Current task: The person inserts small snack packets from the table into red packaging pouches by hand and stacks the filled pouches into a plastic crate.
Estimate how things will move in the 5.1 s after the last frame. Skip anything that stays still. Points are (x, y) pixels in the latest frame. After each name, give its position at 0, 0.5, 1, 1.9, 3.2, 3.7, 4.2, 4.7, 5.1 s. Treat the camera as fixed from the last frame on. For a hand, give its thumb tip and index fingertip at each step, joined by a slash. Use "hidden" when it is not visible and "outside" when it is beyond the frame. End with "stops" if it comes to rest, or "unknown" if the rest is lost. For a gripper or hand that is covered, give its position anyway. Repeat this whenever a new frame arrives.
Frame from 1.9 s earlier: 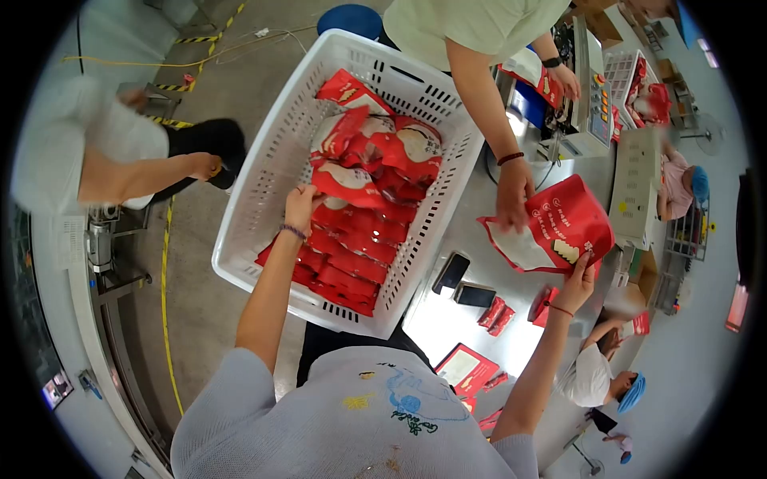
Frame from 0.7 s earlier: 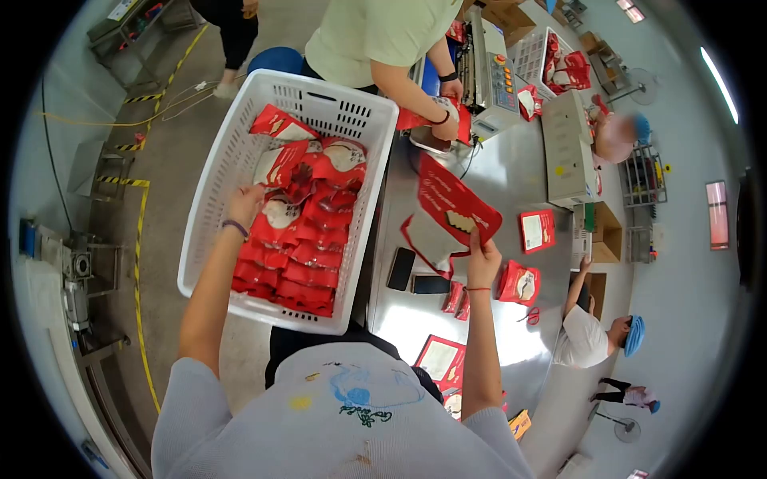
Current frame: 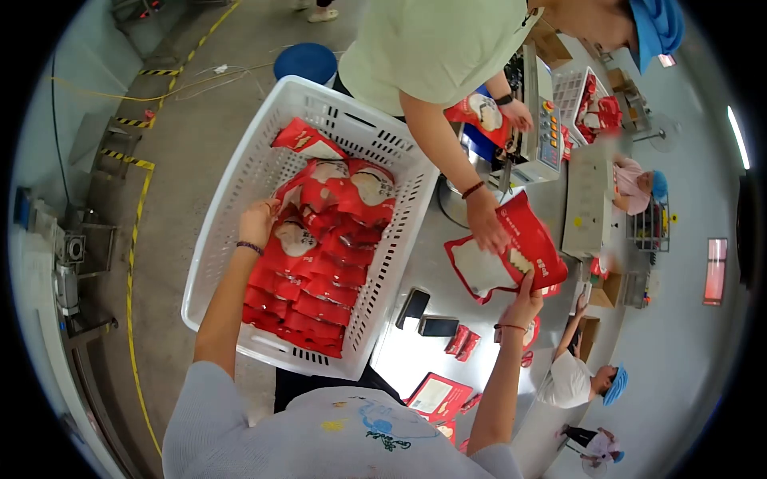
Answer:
red snack pouch: (508, 250) (618, 321) (618, 321) (618, 321) hidden hidden hidden hidden hidden
red snack pouch: (307, 186) (339, 332) (437, 315) (512, 247) hidden (474, 125) hidden hidden hidden
red snack pouch: (291, 243) (291, 243) (291, 243) (293, 242) (508, 260) (515, 234) (537, 246) stops
red snack pouch: hidden hidden hidden hidden (282, 263) (282, 254) (319, 320) (445, 341) (519, 285)
red snack pouch: hidden hidden hidden hidden hidden hidden hidden (292, 335) (283, 265)
left hand: (271, 208)/(275, 201) (319, 380)/(355, 367) (287, 270)/(290, 254) (271, 253)/(275, 244) (249, 273)/(243, 265) (282, 272)/(280, 268) (290, 343)/(307, 333) (303, 304)/(308, 295) (316, 255)/(314, 260)
right hand: (530, 269)/(526, 263) (396, 366)/(402, 327) (498, 350)/(498, 341) (552, 277)/(553, 270) (527, 277)/(529, 277) (533, 251)/(541, 249) (397, 344)/(414, 296) (483, 348)/(484, 340) (539, 295)/(538, 294)

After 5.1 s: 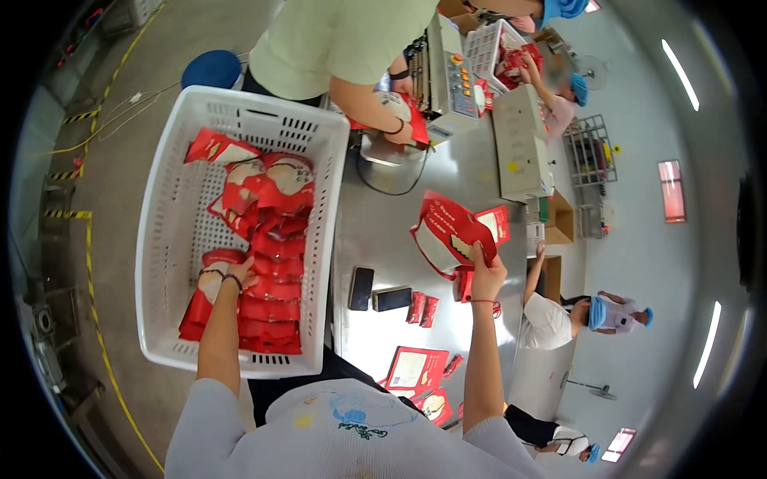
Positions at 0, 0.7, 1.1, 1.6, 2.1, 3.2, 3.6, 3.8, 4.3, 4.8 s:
red snack pouch: (453, 236) (435, 183) (417, 120) (417, 120) (417, 120) (417, 120) hidden hidden hidden hidden
red snack pouch: (223, 275) (271, 300) (357, 352) (441, 262) (468, 221) (436, 195) (437, 107) stops
red snack pouch: hidden hidden hidden (246, 192) (265, 183) (260, 375) (337, 371) (379, 344) (441, 251) (467, 221)
red snack pouch: hidden hidden hidden hidden hidden hidden (253, 191) (253, 191) (245, 184) (204, 237)
left hand: (251, 257)/(251, 263) (244, 311)/(253, 295) (321, 384)/(333, 345) (260, 221)/(262, 226) (247, 193)/(246, 189) (237, 377)/(241, 365) (356, 387)/(353, 376) (265, 235)/(265, 236) (248, 195)/(248, 210) (174, 230)/(177, 230)
right hand: (477, 241)/(476, 241) (471, 222)/(487, 207) (380, 350)/(374, 334) (458, 269)/(459, 265) (486, 232)/(489, 226) (473, 223)/(472, 219) (358, 373)/(349, 365) (402, 345)/(404, 335) (456, 271)/(460, 266) (482, 227)/(482, 227)

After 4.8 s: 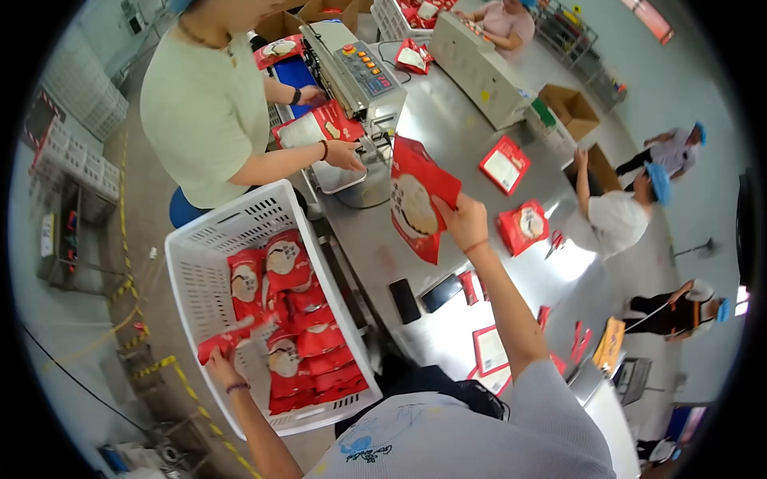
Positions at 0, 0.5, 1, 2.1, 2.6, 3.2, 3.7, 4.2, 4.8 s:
red snack pouch: (419, 200) (371, 160) (327, 141) (327, 141) (327, 141) (327, 141) hidden hidden hidden
red snack pouch: (240, 334) (265, 380) (345, 362) (399, 192) (336, 141) (336, 141) (336, 141) (336, 141) hidden
red snack pouch: (246, 283) (246, 283) (246, 283) hidden hidden (280, 357) (338, 346) (410, 194) (340, 174)
red snack pouch: hidden hidden hidden hidden hidden hidden (290, 247) (285, 261) (243, 316)
left hand: (214, 342)/(218, 340) (253, 410)/(254, 402) (266, 377)/(266, 376) (251, 268)/(255, 269) unknown
right hand: (436, 196)/(440, 194) (399, 194)/(404, 167) (389, 341)/(380, 328) (408, 191)/(413, 181) unknown

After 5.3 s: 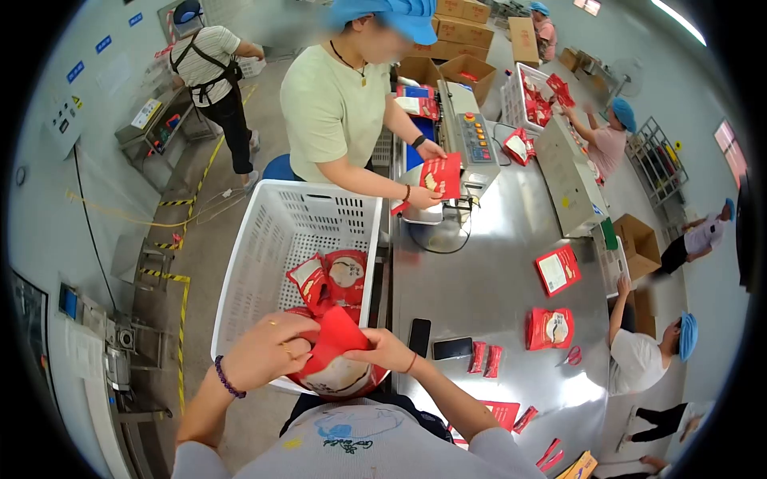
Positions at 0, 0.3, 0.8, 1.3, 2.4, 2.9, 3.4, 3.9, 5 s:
red snack pouch: (336, 356) (343, 344) (456, 294) (467, 248) (426, 168) stops
red snack pouch: (309, 280) (309, 280) (309, 280) (309, 280) (310, 282) (286, 268) (319, 342) (367, 302) (426, 185)
left hand: (305, 359)/(304, 343) (313, 341)/(313, 323) (277, 274)/(279, 278) (305, 301)/(310, 307) (306, 307)/(309, 313) (279, 270)/(277, 270) (307, 316)/(315, 296) (342, 269)/(337, 263) (326, 269)/(329, 269)
right hand: (349, 355)/(341, 339) (377, 346)/(373, 338) (471, 291)/(473, 286) (475, 243)/(479, 243) (396, 320)/(392, 312) (354, 316)/(352, 295) (335, 354)/(338, 344) (423, 303)/(419, 291) (415, 290)/(415, 271)

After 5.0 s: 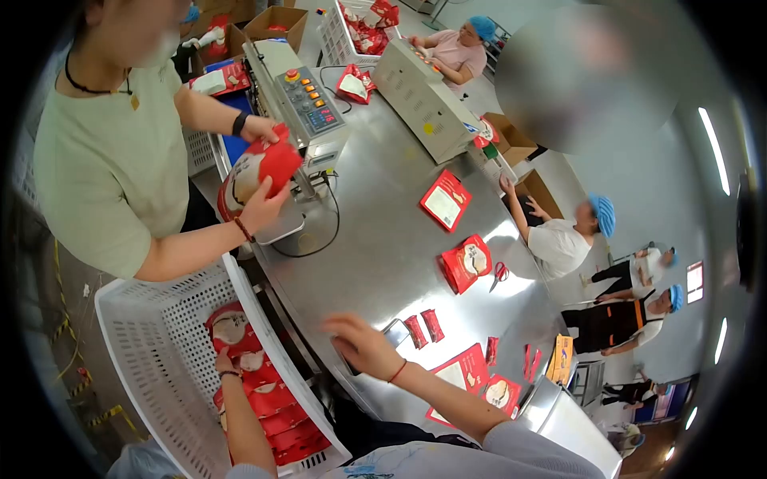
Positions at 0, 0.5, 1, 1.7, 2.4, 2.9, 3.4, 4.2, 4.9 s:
red snack pouch: (230, 332) (280, 437) (300, 431) (355, 345) (284, 233) (257, 204) (257, 204) (257, 204) hidden
red snack pouch: hidden hidden hidden (243, 364) (210, 373) (294, 466) (364, 284) (285, 214) (260, 207)
red snack pouch: hidden hidden hidden (239, 421) (239, 421) (237, 414) (236, 409) (217, 430) (331, 392)
left hand: (218, 345)/(220, 341) (283, 469)/(287, 470) outside/(272, 457) (179, 393)/(187, 394) (198, 374)/(196, 377) outside/(279, 474) (241, 397)/(239, 398) (199, 455)/(200, 448) (232, 468)/(245, 463)
right hand: (331, 357)/(316, 341) (317, 442)/(298, 417) (421, 439)/(420, 436) (397, 334)/(382, 323) (322, 243)/(312, 219) (307, 457)/(281, 445) (382, 300)/(377, 292) (319, 267)/(323, 236) (366, 396)/(357, 385)

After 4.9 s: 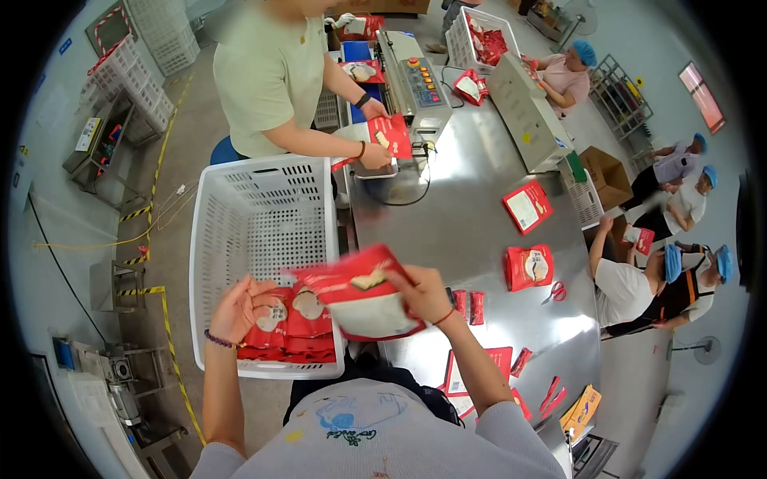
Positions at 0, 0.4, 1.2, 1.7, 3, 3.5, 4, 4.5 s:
red snack pouch: (362, 296) (429, 211) (398, 170) (362, 116) (362, 116) (362, 116) hidden hidden
red snack pouch: (270, 317) (270, 310) (257, 292) (315, 307) (385, 152) (363, 130) stops
red snack pouch: hidden hidden (270, 324) (270, 324) (248, 303) (306, 327) (407, 225) (412, 181)
left hand: (246, 282)/(260, 285) (284, 310)/(281, 315) (240, 294)/(241, 289) (258, 304)/(267, 300) (237, 308)/(233, 295) (273, 316)/(278, 307) (245, 328)/(237, 323) (241, 344)/(239, 343)
right hand: (389, 276)/(387, 269) (440, 207)/(445, 210) (410, 175)/(417, 163) (343, 310)/(335, 282) (419, 173)/(430, 163) (314, 325)/(304, 301) (419, 223)/(425, 218) (422, 180)/(435, 185)

